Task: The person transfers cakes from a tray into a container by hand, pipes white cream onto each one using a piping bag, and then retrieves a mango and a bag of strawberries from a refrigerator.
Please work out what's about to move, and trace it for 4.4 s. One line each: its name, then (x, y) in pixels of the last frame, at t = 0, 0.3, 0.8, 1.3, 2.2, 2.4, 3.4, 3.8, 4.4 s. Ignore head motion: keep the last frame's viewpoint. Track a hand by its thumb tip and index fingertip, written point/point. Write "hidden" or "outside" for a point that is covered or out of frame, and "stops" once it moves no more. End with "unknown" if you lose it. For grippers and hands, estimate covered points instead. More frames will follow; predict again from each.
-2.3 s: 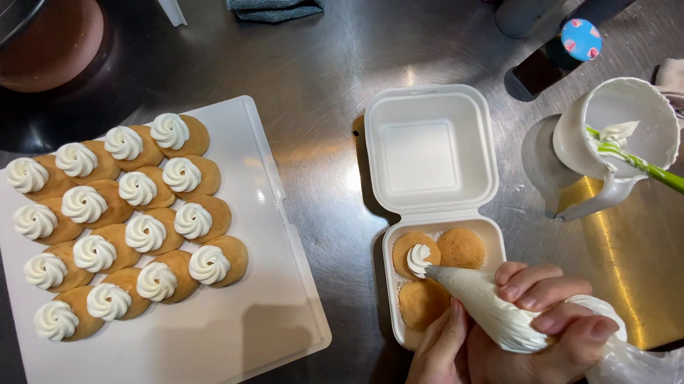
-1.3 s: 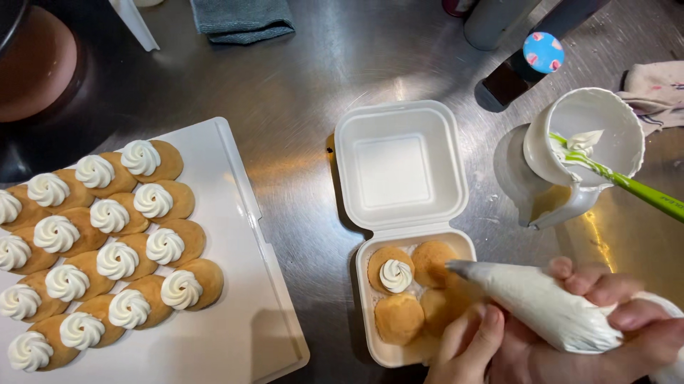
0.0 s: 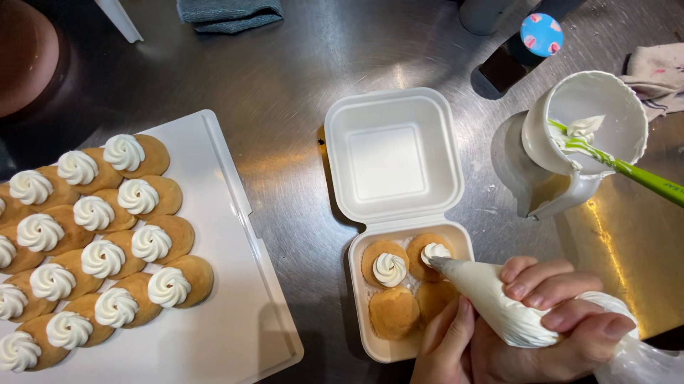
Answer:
piping bag of white cream: (518, 307) (522, 315) (532, 316) (536, 293) (501, 364) (492, 365) (473, 383) outside (489, 366)
left hand: (467, 303)/(486, 281) (467, 312)/(473, 292) (478, 316)/(490, 298) (478, 289)/(486, 273) (455, 351)/(478, 322) (447, 352)/(479, 333) (428, 365)/(461, 355) (438, 368)/(471, 350) (452, 355)/(466, 333)
right hand: (622, 331)/(547, 325) (624, 338)/(546, 334) (641, 344)/(559, 337) (649, 318)/(570, 311) outside outside outside outside outside

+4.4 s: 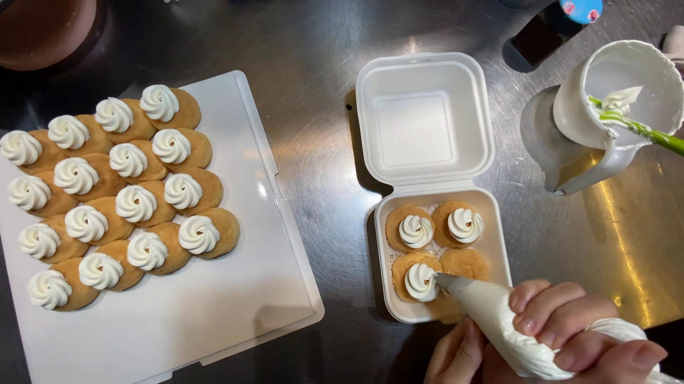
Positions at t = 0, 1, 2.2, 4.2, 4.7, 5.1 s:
piping bag of white cream: (518, 329) (564, 330) (555, 348) outside (673, 185) outside
left hand: (474, 327)/(487, 309) (514, 322)/(529, 296) (501, 339)/(520, 310) outside outside/(626, 157) outside/(659, 201)
right hand: (650, 362)/(555, 367) outside/(604, 360) outside/(589, 381) outside outside (635, 319)/(623, 307)

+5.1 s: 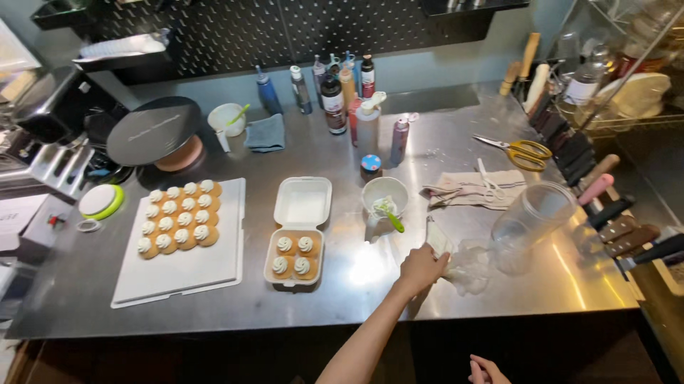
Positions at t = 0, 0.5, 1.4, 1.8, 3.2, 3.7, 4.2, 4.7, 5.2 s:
white clamshell box with cakes: (298, 231) (304, 233) (300, 253) (310, 222) (311, 198) stops
steel refrigerator door: hidden hidden hidden hidden (500, 375) outside (599, 383) stops
clear plastic bag: hidden hidden hidden hidden hidden hidden (479, 282) (487, 289) (489, 306)
left hand: (447, 253)/(432, 256) (271, 198)/(279, 210) (256, 233)/(266, 225) (289, 238)/(293, 235) unknown
right hand: (473, 361)/(471, 354) (364, 308)/(357, 306) (332, 279)/(333, 273) (333, 270)/(342, 263) (486, 377)/outside outside outside (479, 355)/(481, 347) (479, 347)/(481, 340)

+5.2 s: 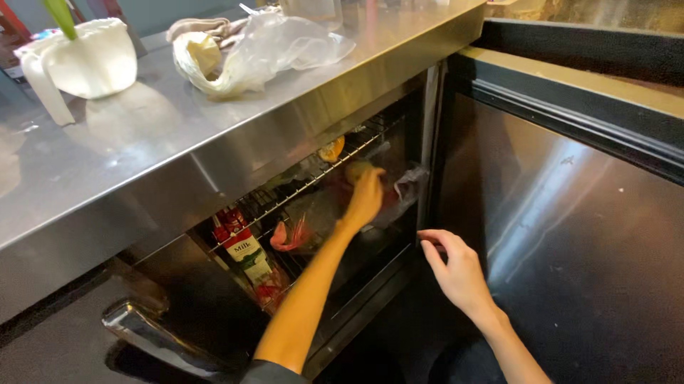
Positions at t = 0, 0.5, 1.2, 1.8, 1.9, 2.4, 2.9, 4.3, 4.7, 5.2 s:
yellow mango: (360, 171) (364, 176) (360, 195) (350, 231) (335, 244) (323, 250) (367, 229) (473, 229) (534, 170) (606, 169)
clear plastic bag: (398, 192) (398, 192) (395, 212) (374, 187) (371, 186) (374, 192) (379, 197) (649, 168) outside outside
red strawberry box: (383, 194) (383, 194) (383, 194) (353, 181) (353, 182) (362, 186) (361, 191) (578, 161) outside outside
left hand: (378, 187)/(382, 172) (382, 203)/(368, 196) (352, 195)/(357, 190) (325, 214)/(371, 206) (305, 226)/(362, 219) (314, 231)/(329, 230) (362, 205)/(369, 215) (452, 207)/(486, 196) (521, 147)/(542, 139) (597, 143)/(591, 168)
right hand: (425, 242)/(420, 233) (411, 225)/(411, 220) (399, 233)/(409, 218) (380, 228)/(378, 219) (373, 227)/(374, 223) (385, 216)/(387, 216) (382, 205)/(385, 209) (627, 185)/(636, 153) outside unknown

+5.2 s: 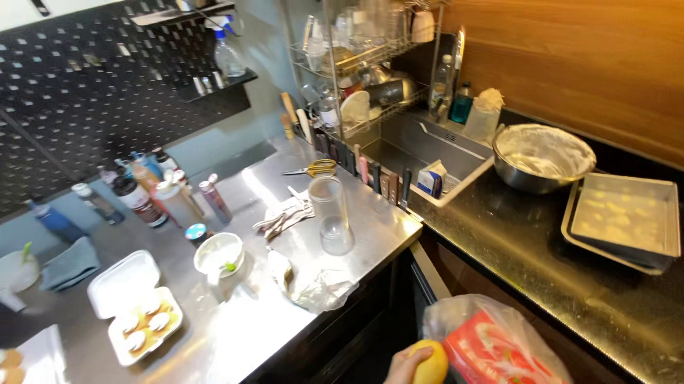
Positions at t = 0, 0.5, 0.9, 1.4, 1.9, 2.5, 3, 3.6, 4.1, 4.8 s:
piping bag of white cream: (294, 284) (294, 284) (294, 284) (294, 284) (294, 284) (294, 284) (294, 284) (294, 284) (296, 277) (323, 220)
yellow mango: (429, 363) (260, 199) (260, 143) (318, 167) (456, 223) outside (495, 356) (266, 289) (259, 291) (259, 291)
clear plastic bag: (492, 336) (336, 188) (300, 58) (314, 141) (481, 290) outside hidden hidden hidden hidden
red strawberry box: (499, 335) (491, 335) (408, 239) (380, 217) stops
tall clear plastic cup: (331, 213) (331, 213) (331, 213) (331, 213) (331, 213) (331, 213) (331, 213) (336, 252) (319, 209) (324, 206)
left hand: (431, 348)/(436, 348) (261, 200)/(275, 193) (238, 125)/(247, 126) (310, 150)/(335, 153) (459, 204)/(488, 225) outside (482, 329)/(499, 341) (282, 286)/(260, 279) (283, 290)/(275, 266) (322, 214)/(306, 212)

